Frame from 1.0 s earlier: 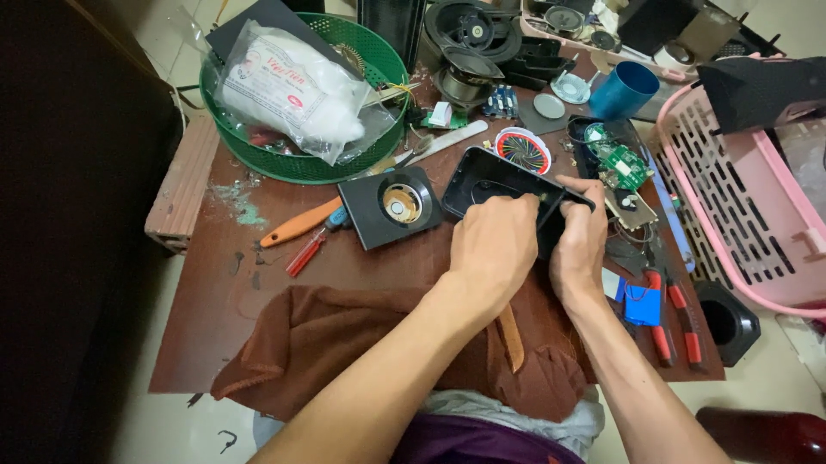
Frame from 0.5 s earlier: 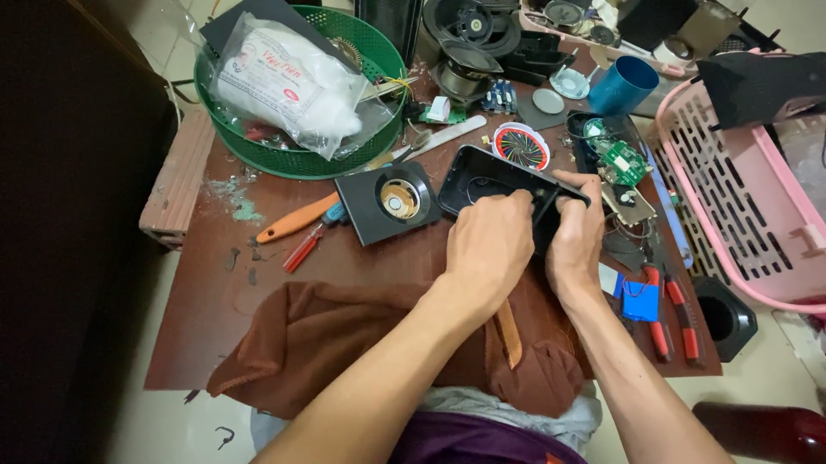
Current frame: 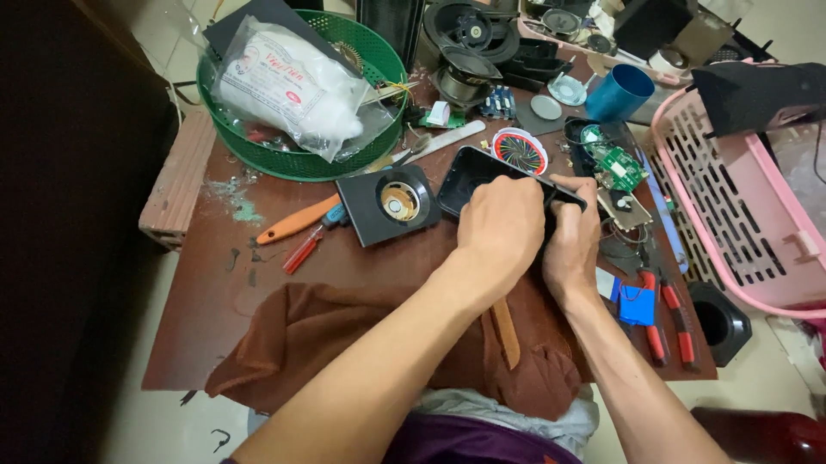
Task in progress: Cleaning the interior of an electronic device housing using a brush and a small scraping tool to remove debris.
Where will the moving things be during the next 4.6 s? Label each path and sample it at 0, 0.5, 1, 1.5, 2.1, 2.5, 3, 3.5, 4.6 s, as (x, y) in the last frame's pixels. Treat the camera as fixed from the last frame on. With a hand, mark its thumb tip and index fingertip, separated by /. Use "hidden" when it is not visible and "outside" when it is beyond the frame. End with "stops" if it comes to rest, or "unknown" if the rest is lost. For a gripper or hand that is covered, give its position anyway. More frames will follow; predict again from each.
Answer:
black plastic speaker housing: (508, 193) (512, 200) (511, 199) (518, 195) (520, 189) (515, 197) (517, 191) (516, 193) (521, 181)
left hand: (523, 201)/(522, 217) (511, 210)/(516, 218) (517, 198)/(516, 215) (534, 218)/(533, 219) (529, 216)/(532, 215) (520, 197)/(519, 205) (528, 202)/(527, 208) (520, 211)/(517, 211) (488, 239)/(489, 234)
right hand: (557, 207)/(550, 181) (561, 204)/(556, 178) (558, 203)/(555, 177) (568, 201)/(560, 183) (570, 201)/(566, 177) (564, 204)/(561, 176) (568, 201)/(563, 178) (569, 201)/(561, 175) (559, 211)/(584, 167)

